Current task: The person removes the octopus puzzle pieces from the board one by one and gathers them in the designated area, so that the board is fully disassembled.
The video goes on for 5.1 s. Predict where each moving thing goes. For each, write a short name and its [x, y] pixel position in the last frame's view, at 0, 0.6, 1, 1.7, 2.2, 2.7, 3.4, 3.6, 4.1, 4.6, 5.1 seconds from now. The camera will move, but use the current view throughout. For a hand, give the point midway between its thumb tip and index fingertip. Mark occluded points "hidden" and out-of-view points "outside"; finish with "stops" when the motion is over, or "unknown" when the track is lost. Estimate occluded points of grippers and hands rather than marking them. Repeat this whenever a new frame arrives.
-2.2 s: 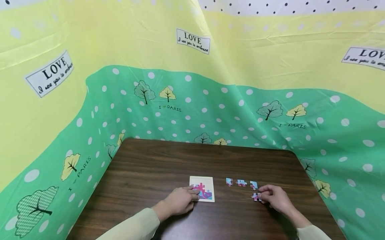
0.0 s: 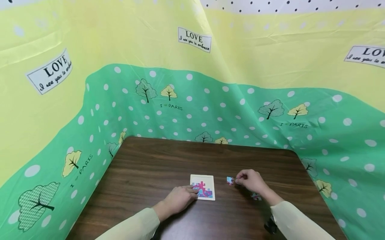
bright pink puzzle piece: [202, 186] [202, 186] [202, 185] [202, 186] [201, 186] [201, 185] [201, 185] [202, 185] [202, 185] [213, 184] [232, 188]
right hand: [243, 182] [213, 185] [207, 186] [207, 187] [207, 185] [207, 184] [208, 183] [208, 184] [208, 183] [220, 181] [239, 184]

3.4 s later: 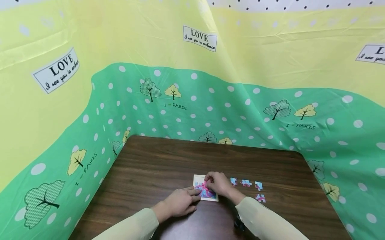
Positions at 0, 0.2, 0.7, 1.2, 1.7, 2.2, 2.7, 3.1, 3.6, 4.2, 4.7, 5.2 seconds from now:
bright pink puzzle piece: [205, 186] [205, 186] [205, 186] [217, 185] [236, 190] [247, 195] stops
right hand: [212, 184] [212, 184] [212, 184] [224, 182] [243, 185] [253, 192] [255, 193] [255, 193] [255, 193] [232, 184] [210, 186] [206, 188]

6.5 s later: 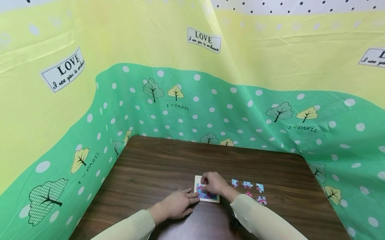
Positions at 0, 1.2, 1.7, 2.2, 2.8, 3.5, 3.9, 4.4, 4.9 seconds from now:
blue puzzle piece with pink stripe: [201, 187] [209, 186] [223, 186] [231, 192] [236, 195] stops
right hand: [208, 189] [216, 184] [230, 185] [238, 191] [245, 194] [245, 195] [232, 192] [217, 196] [217, 197]

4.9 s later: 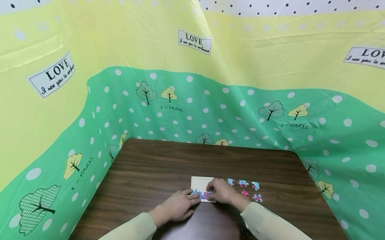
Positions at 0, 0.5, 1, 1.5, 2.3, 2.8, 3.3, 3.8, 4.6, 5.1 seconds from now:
purple corner puzzle piece: [209, 196] [209, 196] [209, 196] [211, 196] [221, 196] [245, 203] [259, 207] [260, 210] stops
right hand: [213, 197] [213, 196] [213, 196] [214, 195] [227, 194] [251, 199] [264, 205] [266, 208] stops

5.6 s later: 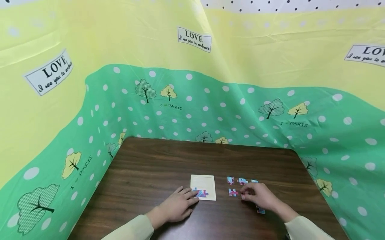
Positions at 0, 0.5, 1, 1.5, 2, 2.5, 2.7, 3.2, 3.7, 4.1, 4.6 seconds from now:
blue and purple puzzle piece: [203, 193] [203, 193] [203, 193] [202, 194] [202, 194] [201, 194] [201, 194] [202, 194] [202, 194] [202, 194] [211, 192]
right hand: [248, 197] [220, 189] [209, 191] [208, 192] [209, 195] [210, 196] [210, 195] [211, 194] [210, 195] [211, 194] [218, 191]

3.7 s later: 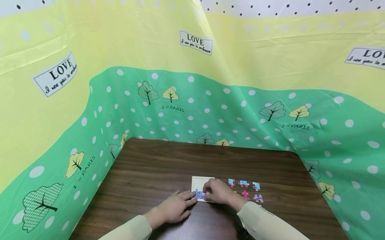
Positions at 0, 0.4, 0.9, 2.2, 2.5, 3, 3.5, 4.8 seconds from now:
blue and purple puzzle piece: [203, 195] [203, 195] [212, 194] [246, 205] [248, 207] stops
right hand: [211, 197] [212, 196] [219, 192] [254, 205] [256, 207] [256, 209] [257, 210] [218, 191]

